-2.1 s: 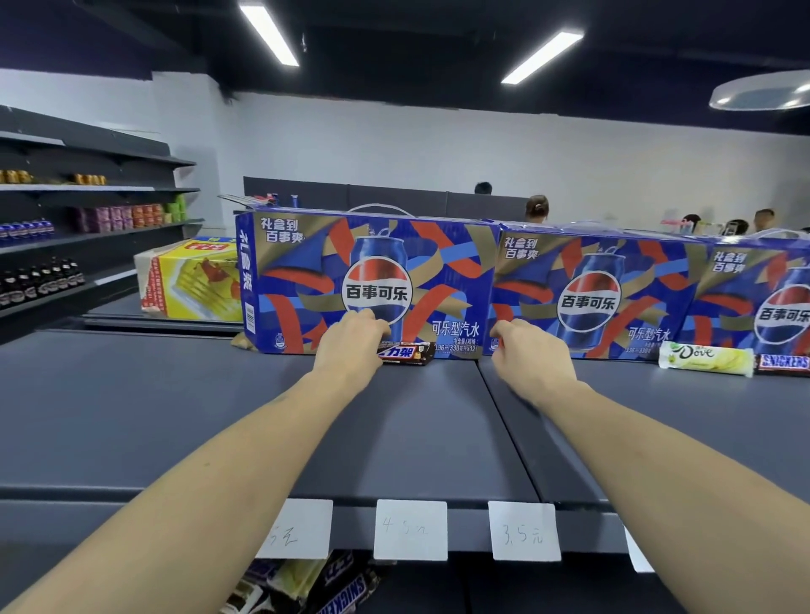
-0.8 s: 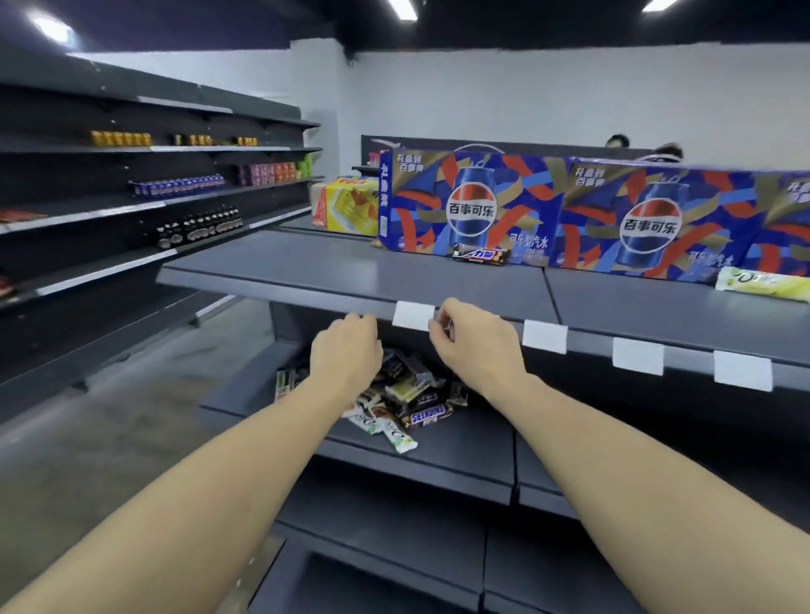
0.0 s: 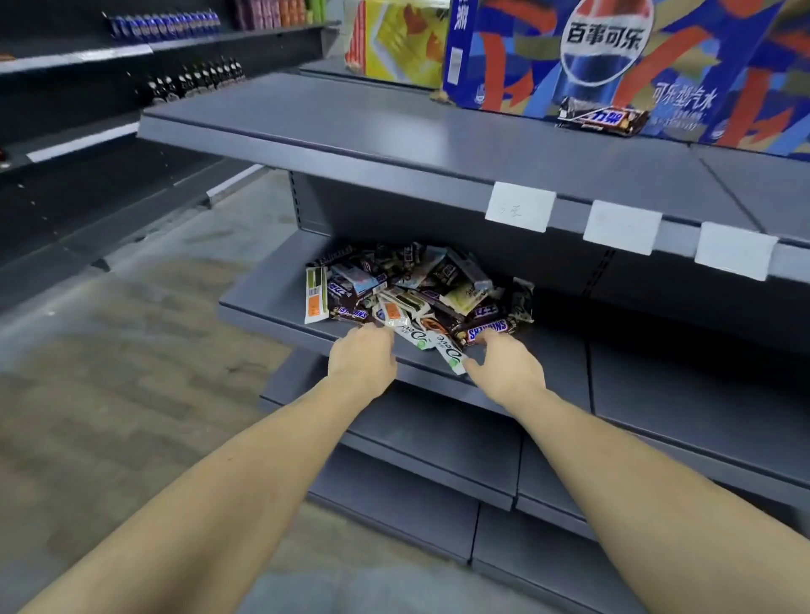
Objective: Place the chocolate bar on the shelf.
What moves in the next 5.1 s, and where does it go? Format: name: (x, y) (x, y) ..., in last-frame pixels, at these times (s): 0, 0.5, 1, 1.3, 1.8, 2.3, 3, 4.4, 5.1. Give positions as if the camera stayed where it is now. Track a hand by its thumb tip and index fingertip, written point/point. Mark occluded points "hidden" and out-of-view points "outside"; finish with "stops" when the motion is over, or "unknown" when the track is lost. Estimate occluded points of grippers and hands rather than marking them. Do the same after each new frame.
white and orange Dove chocolate bar: (444, 347) (441, 335) (443, 335) (442, 334) (439, 332) (457, 340) (483, 354) (705, 458) outside
white and orange Dove chocolate bar: hidden hidden hidden hidden hidden hidden (429, 347) (606, 409) outside
white and yellow chocolate bar with orange label: hidden (404, 299) (413, 302) (408, 302) (401, 298) (389, 318) stops
left hand: (386, 350)/(384, 342) (398, 333)/(395, 308) (408, 317)/(393, 290) (410, 320)/(380, 296) (403, 317)/(387, 309) (407, 340)/(394, 357) (432, 358)/(425, 330) (587, 412)/(595, 374) outside
right hand: (468, 353)/(479, 334) (443, 346)/(455, 330) (443, 345)/(455, 329) (446, 346)/(456, 329) (447, 347)/(459, 330) (470, 358)/(476, 330) (507, 365)/(501, 342) (757, 500)/(748, 451) outside

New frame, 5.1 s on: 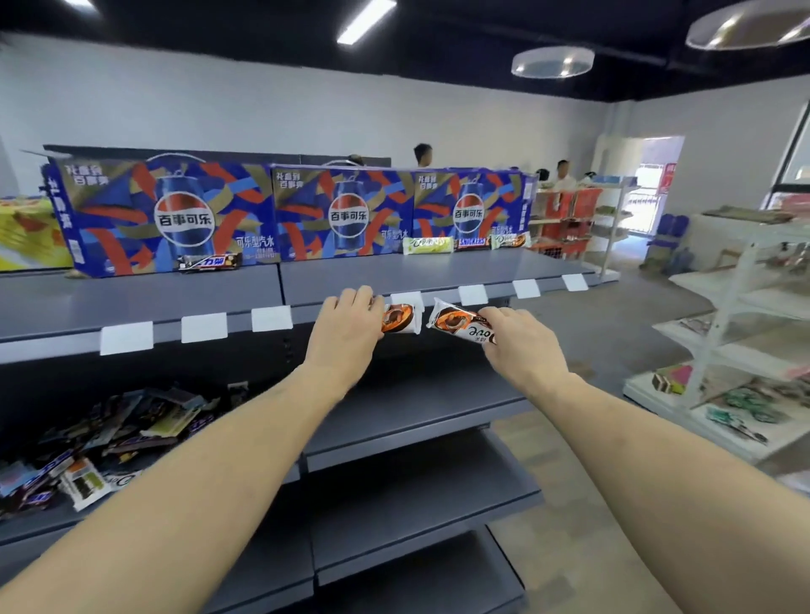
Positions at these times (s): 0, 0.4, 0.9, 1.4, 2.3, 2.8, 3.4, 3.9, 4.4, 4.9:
white and orange Dove chocolate bar: (461, 323) (496, 288) (529, 244) (557, 237) (543, 232) (524, 225) (507, 247) (502, 243) (499, 243) (514, 240)
white and orange Dove chocolate bar: (397, 318) (441, 265) (483, 236) (542, 230) (531, 217) (526, 208) (521, 213) (518, 214) (520, 218) (524, 223)
left hand: (383, 332)/(378, 296) (416, 282)/(415, 249) (468, 248)/(462, 228) (515, 244)/(506, 228) (497, 228)/(494, 219) (493, 221)/(485, 208) (484, 226)/(482, 216) (482, 228)/(480, 218) (482, 232)/(483, 222) (496, 235)/(492, 224)
right hand: (486, 335)/(482, 312) (520, 301)/(515, 281) (544, 263)/(546, 253) (578, 256)/(572, 247) (538, 234)/(536, 221) (536, 232)/(523, 213) (518, 242)/(512, 234) (510, 238)/(511, 240) (510, 239)/(508, 229) (532, 241)/(532, 231)

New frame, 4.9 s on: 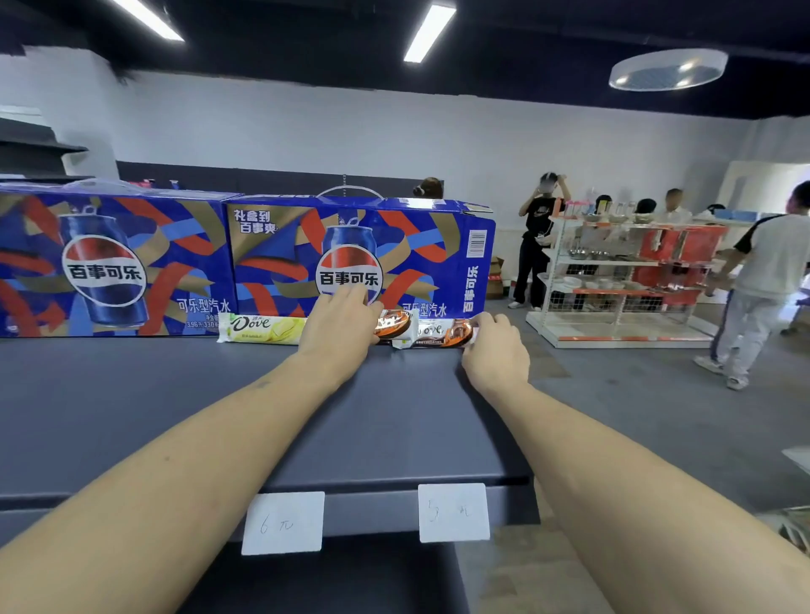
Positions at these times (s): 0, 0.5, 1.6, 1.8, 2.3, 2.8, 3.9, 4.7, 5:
white and orange Dove chocolate bar: (391, 324) (399, 346) (472, 357) (466, 343) (461, 335) (463, 335) (465, 359) hidden hidden
left hand: (375, 327)/(375, 305) (383, 354)/(377, 326) (439, 365)/(433, 334) (438, 355)/(432, 333) (444, 343)/(436, 318) (433, 344)/(433, 315) (147, 428)/(125, 399) unknown
right hand: (469, 341)/(477, 320) (466, 368)/(467, 355) (507, 363)/(498, 357) (497, 353)/(491, 350) (490, 342)/(498, 332) (490, 347)/(493, 336) (209, 411)/(231, 369) outside outside

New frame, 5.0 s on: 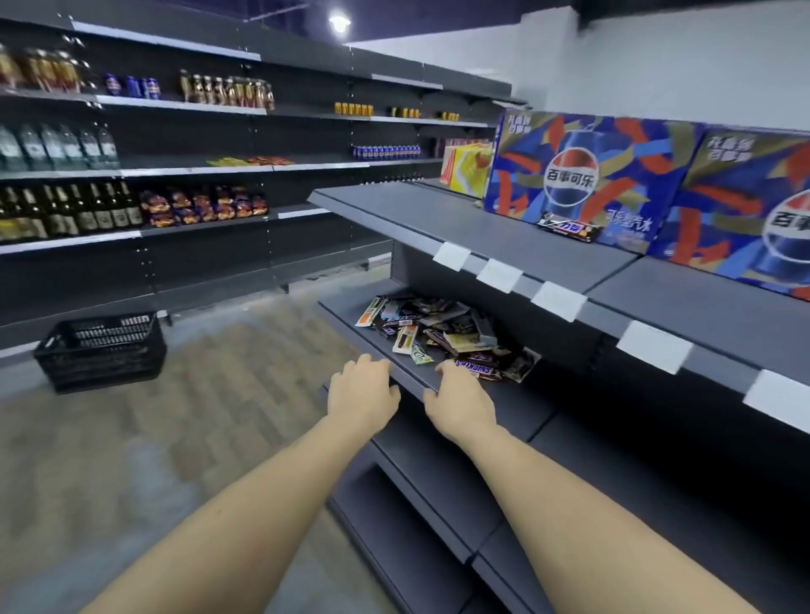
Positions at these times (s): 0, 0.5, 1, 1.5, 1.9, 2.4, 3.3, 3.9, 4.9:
white and blue Dove chocolate bar: (419, 353) (419, 353) (419, 351) (420, 351) (423, 348) (431, 351) (459, 353) (452, 355) (445, 348)
brown Snickers bar: hidden hidden (402, 313) (407, 316) (405, 313) (401, 310) (426, 337) (422, 338) (407, 344)
left hand: (392, 381)/(389, 370) (384, 343)/(385, 338) (387, 324)/(393, 313) (401, 324)/(407, 312) (395, 320)/(406, 304) (391, 317)/(400, 301) (415, 342)/(430, 329) (409, 341)/(426, 329) (392, 344)/(408, 333)
right hand: (430, 384)/(439, 365) (431, 355)/(442, 346) (413, 350)/(430, 347) (416, 353)/(433, 346) (424, 354)/(439, 345) (436, 367)/(451, 351) (456, 363)/(469, 359) (433, 359)/(441, 350) (457, 358)/(457, 355)

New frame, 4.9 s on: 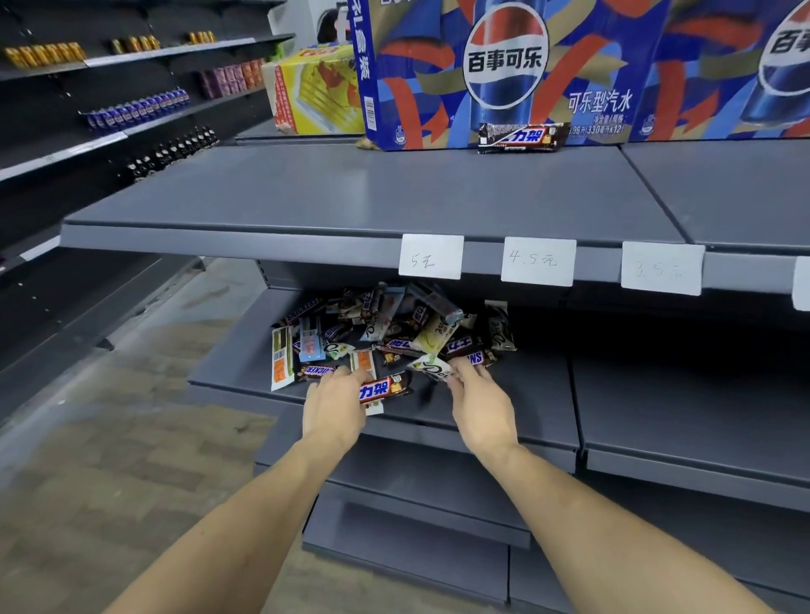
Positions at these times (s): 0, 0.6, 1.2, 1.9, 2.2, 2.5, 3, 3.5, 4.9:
white and blue Dove chocolate bar: (434, 368) (442, 415) (517, 445) outside outside outside outside outside outside
brown Snickers bar: (378, 389) (383, 409) (446, 436) (777, 476) outside outside outside outside (802, 104)
left hand: (357, 400)/(369, 370) (360, 414)/(379, 386) (430, 444)/(447, 412) (771, 490)/(795, 426) outside outside outside (779, 118)/(804, 79) (782, 123)/(795, 60)
right hand: (458, 375)/(453, 367) (453, 434)/(467, 396) (520, 475)/(539, 433) outside outside outside outside outside outside

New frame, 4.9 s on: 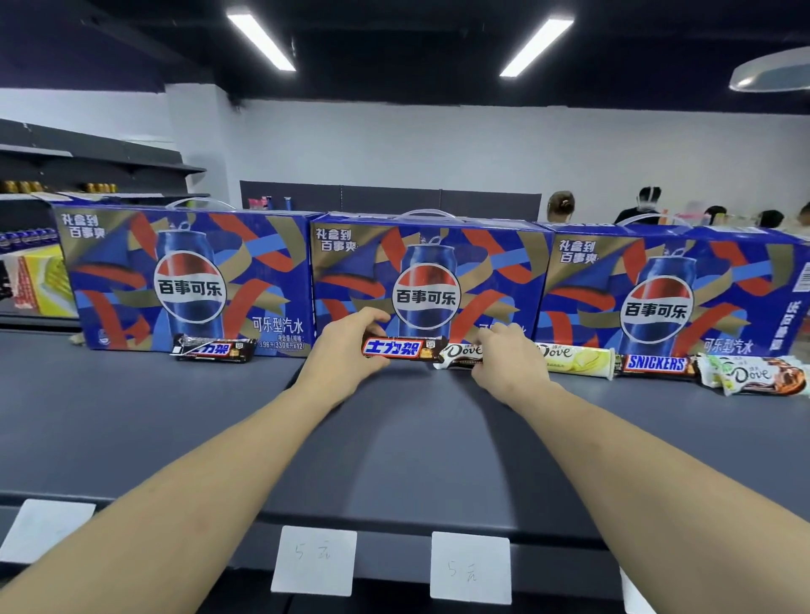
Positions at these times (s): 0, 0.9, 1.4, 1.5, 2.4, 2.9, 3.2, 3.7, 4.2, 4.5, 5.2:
white and blue Dove chocolate bar: (461, 354) (462, 349) (472, 348) (480, 350) (472, 351) stops
brown Snickers bar: (399, 348) (403, 354) (416, 352) (422, 355) (346, 407) (486, 484) (672, 510) outside outside (790, 414) (696, 383)
left hand: (389, 361)/(388, 317) (393, 364)/(393, 326) (401, 368)/(404, 327) (407, 372)/(409, 329) (320, 419)/(332, 376) (448, 495)/(464, 445) (639, 518)/(643, 463) outside outside (774, 410)/(762, 403) (689, 386)/(683, 359)
right hand: (484, 360)/(477, 336) (487, 353)/(473, 333) (490, 356)/(484, 335) (497, 361)/(490, 337) (479, 405)/(463, 384) (621, 493)/(589, 442) outside/(807, 489) outside outside outside (769, 371)/(758, 358)

